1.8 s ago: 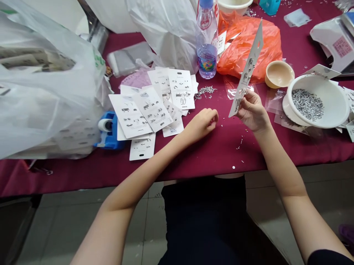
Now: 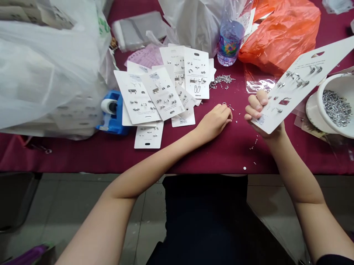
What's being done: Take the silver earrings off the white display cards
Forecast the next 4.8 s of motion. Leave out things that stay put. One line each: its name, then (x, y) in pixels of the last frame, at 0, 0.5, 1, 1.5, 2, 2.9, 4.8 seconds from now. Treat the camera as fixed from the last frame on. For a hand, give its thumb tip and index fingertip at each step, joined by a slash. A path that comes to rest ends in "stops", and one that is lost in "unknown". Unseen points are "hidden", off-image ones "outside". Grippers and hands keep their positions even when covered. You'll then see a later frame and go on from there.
white earring display card: (299, 82) (272, 92) (262, 93) (262, 93) (263, 102) (264, 110) hidden
left hand: (230, 117)/(229, 120) (240, 116)/(237, 106) (243, 120)/(236, 105) (242, 119)/(236, 106) (242, 121)/(233, 109) (244, 121)/(232, 111) (234, 126)/(233, 130)
right hand: (266, 102)/(263, 107) (248, 117)/(245, 117) (249, 117)/(243, 118) (245, 119)/(242, 117) (238, 121)/(241, 118) (248, 117)/(246, 122) unknown

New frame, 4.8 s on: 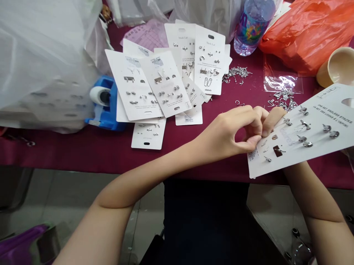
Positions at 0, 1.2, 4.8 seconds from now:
left hand: (254, 134)/(254, 141) (238, 98)/(235, 101) (246, 107)/(227, 112)

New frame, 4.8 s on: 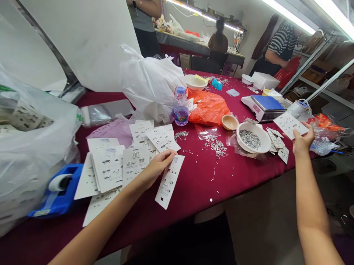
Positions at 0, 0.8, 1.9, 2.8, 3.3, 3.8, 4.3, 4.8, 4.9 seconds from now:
white earring display card: hidden (250, 121) (258, 129) (254, 131) (252, 134) (265, 132) (263, 132) (258, 144) (258, 144)
white earring display card: (170, 181) (175, 181) (177, 182) (177, 182) (177, 181) (177, 181) (177, 180) (183, 173) (184, 171)

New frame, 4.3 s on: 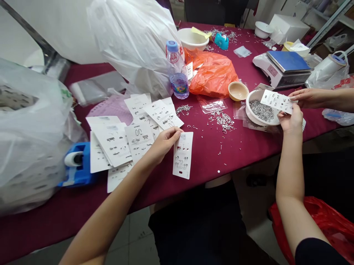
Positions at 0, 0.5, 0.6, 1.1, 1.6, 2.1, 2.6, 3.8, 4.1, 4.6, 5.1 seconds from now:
white earring display card: (278, 102) (270, 116) stops
white earring display card: (183, 155) (189, 147) (189, 146) (185, 124) (175, 108) (184, 109) (232, 69) (220, 84) (215, 87) (197, 97) (191, 101)
left hand: (186, 131)/(182, 137) (181, 129)/(182, 132) (179, 128)/(180, 130) (166, 121)/(164, 120) (172, 124)/(156, 119) (177, 129)/(180, 130) (185, 129)/(190, 125) (184, 113)/(187, 115) (184, 113)/(186, 114) (186, 123)/(185, 125) (182, 119)/(182, 118)
right hand: (292, 104)/(288, 101) (251, 112)/(246, 123) (210, 119)/(213, 129) (190, 122)/(194, 116) (195, 97)/(191, 100) (179, 120)/(175, 117) (220, 87)/(224, 81) (215, 95)/(216, 91) (211, 98)/(212, 94) (193, 107)/(196, 105) (187, 113)/(190, 110)

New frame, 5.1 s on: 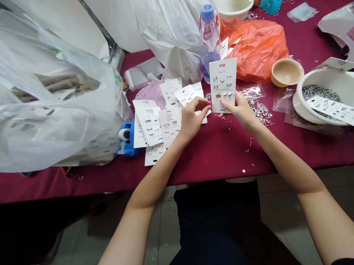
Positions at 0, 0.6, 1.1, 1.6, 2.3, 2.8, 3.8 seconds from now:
white earring display card: (223, 85) (216, 89) (219, 90) (215, 91) (203, 91) (197, 87) (198, 86)
left hand: (210, 106)/(211, 106) (212, 106)/(209, 107) (212, 103)/(209, 106) (213, 104)/(209, 105) (205, 102)/(207, 106) (200, 98)/(204, 102) (202, 96)/(204, 103)
right hand: (217, 100)/(221, 97) (211, 107)/(214, 102) (214, 105)/(216, 100) (211, 108)/(213, 103) (235, 91)/(233, 90) (249, 102)/(247, 104) (235, 111)/(234, 112)

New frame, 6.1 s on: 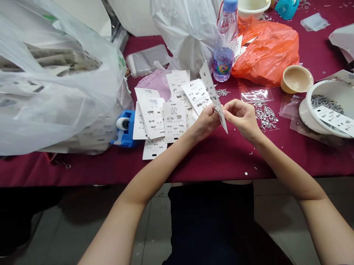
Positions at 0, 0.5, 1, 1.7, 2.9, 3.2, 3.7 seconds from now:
white earring display card: (214, 96) (217, 94) (217, 99) (203, 85) (206, 89) (211, 90) (211, 91)
left hand: (230, 109)/(217, 114) (227, 108)/(219, 111) (227, 116)/(218, 112) (224, 101)/(211, 103) (226, 104)/(214, 108) (227, 108)/(216, 110) (226, 110)/(217, 111)
right hand: (220, 111)/(224, 113) (219, 112)/(224, 112) (217, 114)/(224, 113) (262, 105)/(258, 105) (219, 107)/(223, 107) (222, 109)/(224, 109) (224, 108)/(225, 109)

